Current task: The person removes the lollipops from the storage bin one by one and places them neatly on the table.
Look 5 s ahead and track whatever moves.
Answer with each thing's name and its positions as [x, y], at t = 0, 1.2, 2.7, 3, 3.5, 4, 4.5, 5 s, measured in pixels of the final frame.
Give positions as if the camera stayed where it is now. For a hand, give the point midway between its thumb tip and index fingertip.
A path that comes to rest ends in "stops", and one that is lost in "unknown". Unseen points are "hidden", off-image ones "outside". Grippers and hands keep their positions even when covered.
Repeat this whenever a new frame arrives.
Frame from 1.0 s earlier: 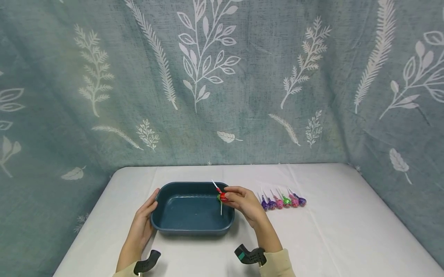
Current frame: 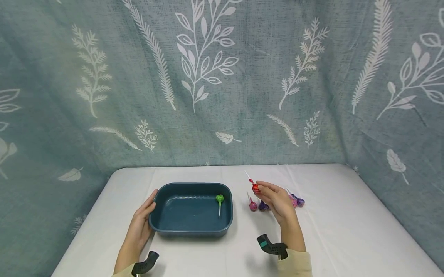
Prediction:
red lollipop: [255, 186] [298, 190] [305, 199] stops
right hand: [263, 183] [304, 186] [313, 195] [312, 195] [312, 196] [313, 195] [313, 193] [305, 189]

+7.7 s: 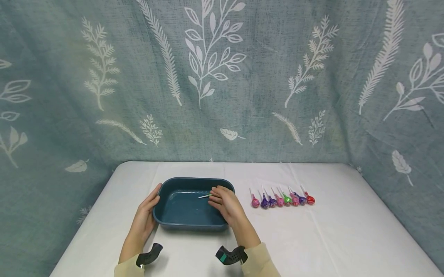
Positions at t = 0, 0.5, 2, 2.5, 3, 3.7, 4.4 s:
green lollipop: [210, 195] [215, 197] [206, 196] [205, 197] [204, 195] [215, 194] [223, 192]
right hand: [220, 185] [220, 184] [213, 192] [211, 193] [211, 192] [222, 191] [231, 190]

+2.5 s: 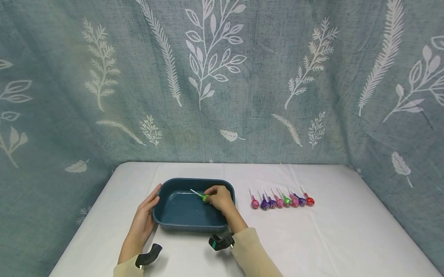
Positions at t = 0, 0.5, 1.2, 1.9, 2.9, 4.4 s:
green lollipop: [205, 198] [204, 196] [215, 195] [223, 193] [253, 194] [311, 197]
right hand: [211, 194] [211, 193] [221, 192] [231, 191] [259, 191] [315, 194]

